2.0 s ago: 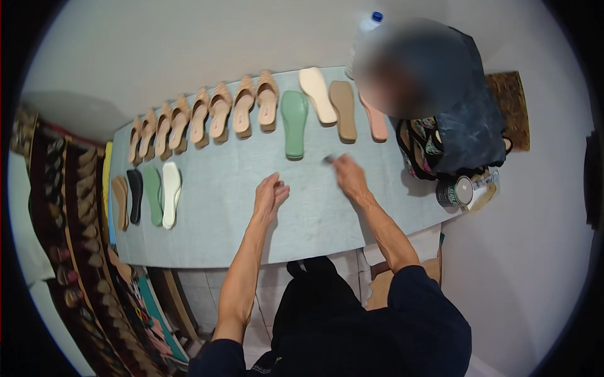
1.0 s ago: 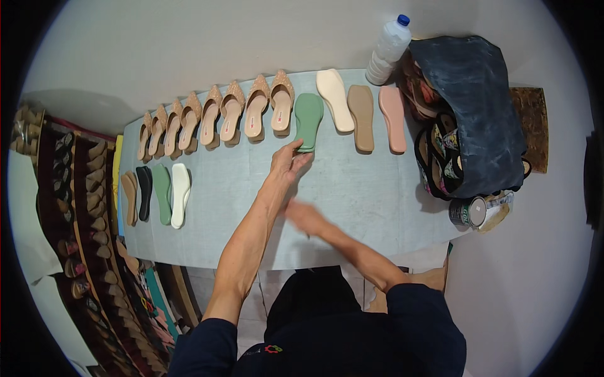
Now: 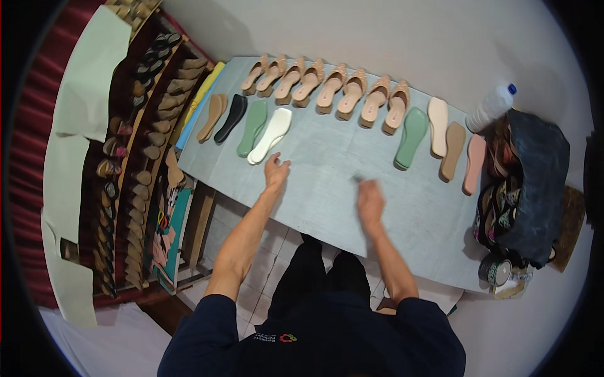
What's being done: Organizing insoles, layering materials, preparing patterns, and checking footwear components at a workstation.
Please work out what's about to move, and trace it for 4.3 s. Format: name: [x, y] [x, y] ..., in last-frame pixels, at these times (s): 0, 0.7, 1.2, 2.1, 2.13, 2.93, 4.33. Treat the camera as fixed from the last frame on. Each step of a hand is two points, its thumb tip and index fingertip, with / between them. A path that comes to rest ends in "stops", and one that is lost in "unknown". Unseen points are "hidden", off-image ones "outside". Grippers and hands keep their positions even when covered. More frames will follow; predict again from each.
dark curved pattern piece: [359, 180] [342, 137] [290, 144] [237, 214] [235, 216] [356, 191] [260, 152]
pair of white insoles: [271, 135] [279, 128] [268, 115] [279, 132] [278, 134] [299, 151] [299, 156]
pair of green insoles: [252, 128] [252, 128] [252, 128] [252, 128] [252, 128] [252, 128] [235, 105]
left hand: [290, 162]/[280, 154] [275, 157]/[271, 131] [262, 136]/[266, 126] [279, 156]/[280, 135] [277, 157]/[277, 136] [304, 176]/[290, 153] [236, 132]/[233, 116]
right hand: [363, 186]/[362, 184] [342, 142]/[341, 140] [289, 148]/[290, 147] [244, 206]/[241, 204] [244, 209]/[241, 207] [346, 183]/[355, 185] [257, 166]/[258, 160]

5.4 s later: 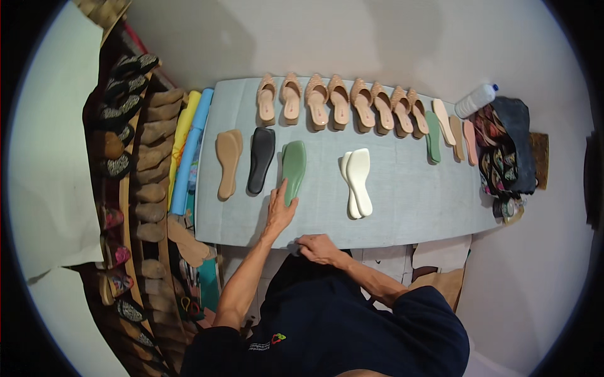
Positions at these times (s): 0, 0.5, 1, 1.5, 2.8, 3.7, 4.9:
dark curved pattern piece: [295, 249] [386, 176] [379, 185] stops
pair of white insoles: [357, 183] [357, 183] [358, 174] [308, 187] [311, 179] [312, 180] [307, 206]
pair of green insoles: [293, 172] [300, 184] [304, 193] hidden [298, 209] [324, 170] [308, 198]
pair of black insoles: [261, 160] [261, 160] [261, 160] [261, 160] [296, 176] [325, 163] [308, 190]
pair of tan insoles: [227, 163] [227, 163] [227, 163] [227, 163] [227, 163] [231, 164] [307, 176]
left hand: [296, 201]/[284, 179] [299, 200]/[297, 196] [300, 196]/[308, 199] [306, 196]/[321, 199] [303, 206]/[302, 193] [241, 174]/[229, 168] [297, 218]/[297, 175]
right hand: [303, 247]/[298, 242] [377, 185]/[387, 176] [351, 197]/[365, 184] [313, 215]/[319, 200] [311, 185]/[309, 180] [317, 195]/[331, 179] [319, 218]/[323, 177]

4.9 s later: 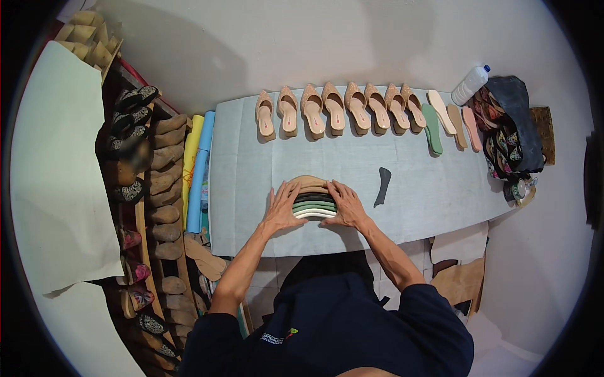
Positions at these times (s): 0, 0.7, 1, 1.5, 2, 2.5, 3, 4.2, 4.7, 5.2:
pair of white insoles: [314, 213] [323, 196] [326, 193] [331, 191] [331, 190] [293, 170] [220, 128] [220, 98] [219, 95] [222, 91]
pair of green insoles: [314, 205] [322, 189] [324, 185] [329, 184] [327, 182] [292, 156] [225, 117] [234, 102] [234, 100] [226, 99]
pair of black insoles: [313, 197] [321, 182] [323, 177] [326, 177] [322, 176] hidden hidden [238, 107] [234, 106] [229, 104]
pair of tan insoles: [311, 184] [320, 173] [320, 169] [324, 169] [319, 170] [283, 150] [225, 114] [239, 112] [235, 111] [232, 108]
left hand: [306, 225]/[302, 184] [308, 209]/[304, 171] [308, 206]/[312, 167] [311, 209]/[297, 169] [311, 205]/[298, 169] [263, 173]/[243, 158] [238, 133]/[239, 135] [219, 100]/[233, 102] [220, 101]/[227, 109] [312, 163]/[311, 158]
right hand: [328, 223]/[327, 183] [329, 206]/[339, 172] [334, 209]/[332, 169] [343, 189]/[346, 166] [345, 206]/[336, 171] [322, 184]/[316, 163] [250, 135]/[260, 128] [307, 182]/[315, 179] [325, 207]/[331, 204] [338, 184]/[338, 193]

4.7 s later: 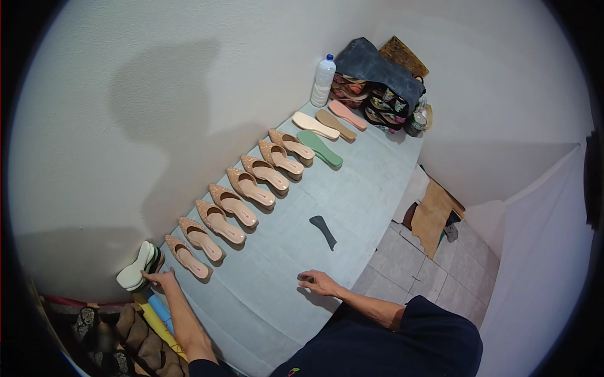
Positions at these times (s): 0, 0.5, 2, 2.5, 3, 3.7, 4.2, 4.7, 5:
plastic water bottle with blue cap: [323, 81] [323, 81] [323, 81] [323, 82] [320, 85] [332, 188] [351, 370] outside outside
left hand: [141, 270]/[151, 270] [258, 265]/[252, 260] [344, 212]/[335, 212] [331, 217]/[325, 219] [332, 222]/[325, 225] [338, 244]/[312, 246] [331, 367]/[316, 372] outside outside
right hand: [299, 285]/[299, 277] [292, 264]/[297, 267] [344, 154]/[346, 160] [312, 91]/[322, 87] [311, 85]/[324, 79] [331, 203]/[318, 186] [347, 357]/[316, 357] outside outside/[209, 374]

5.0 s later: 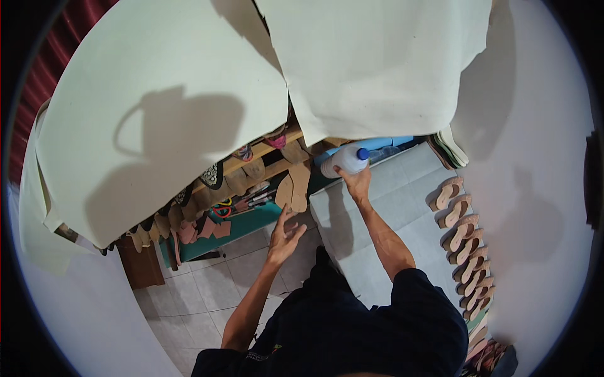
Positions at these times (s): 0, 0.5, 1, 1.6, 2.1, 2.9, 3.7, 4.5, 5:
pair of green insoles: [478, 319] [478, 319] [478, 319] [478, 319] [478, 319] [470, 327] [472, 334] [465, 332] hidden
pair of light brown insoles: [473, 343] [473, 343] [473, 343] [473, 343] [473, 343] [473, 343] [481, 333] hidden hidden
pair of pink insoles: [472, 356] [472, 356] [472, 356] [472, 356] [472, 356] [475, 352] [485, 340] [478, 321] [459, 348]
plastic water bottle with blue cap: [344, 162] [328, 165] [335, 165] stops
left hand: [304, 229]/[285, 205] [294, 237]/[277, 219] [322, 252]/[316, 231] [369, 308]/[375, 290] [418, 334]/[418, 322] [451, 329]/[447, 318] [456, 329]/[453, 331] [452, 325]/[450, 325] [441, 330]/[441, 329]
right hand: [337, 169]/[355, 156] [317, 178]/[338, 154] [365, 222]/[364, 215] [397, 310]/[394, 307] [439, 348]/[435, 349] [458, 355]/[462, 357] [466, 342]/[470, 345] [468, 325]/[466, 327] [443, 357]/[454, 344]

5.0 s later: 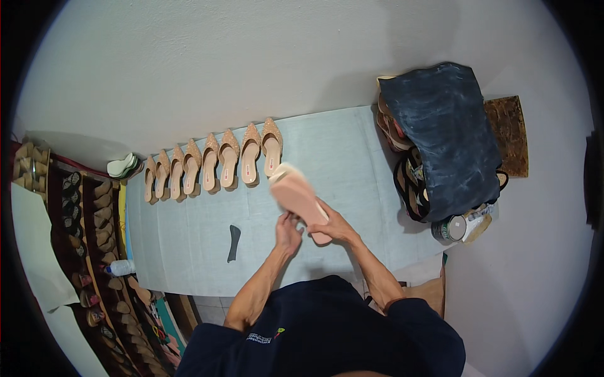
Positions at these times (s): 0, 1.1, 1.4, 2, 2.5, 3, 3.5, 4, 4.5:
pair of green insoles: hidden [290, 230] [292, 227] [293, 226] [291, 222] [293, 221] [286, 231] [280, 235] [274, 238]
pair of cream insoles: [288, 171] [292, 237] [287, 240] [288, 243] [288, 242] [297, 232] [290, 234] [273, 213] [283, 232]
pair of pink insoles: [302, 205] [295, 253] [291, 254] [296, 256] [301, 254] [300, 246] [294, 247] [281, 235] [291, 228]
left hand: [283, 214]/[293, 206] [288, 259]/[262, 224] [289, 260]/[259, 224] [290, 261]/[260, 223] [290, 260]/[259, 222] [287, 252]/[272, 225] [290, 252]/[267, 225] [263, 237]/[238, 211] [137, 201]/[146, 200]
right hand: [310, 229]/[314, 198] [316, 230]/[317, 216] [308, 240]/[307, 234] [303, 233]/[300, 227] [297, 230]/[301, 229] [331, 218]/[337, 210] [313, 247]/[308, 218] [294, 246]/[300, 223] [298, 238]/[306, 234]

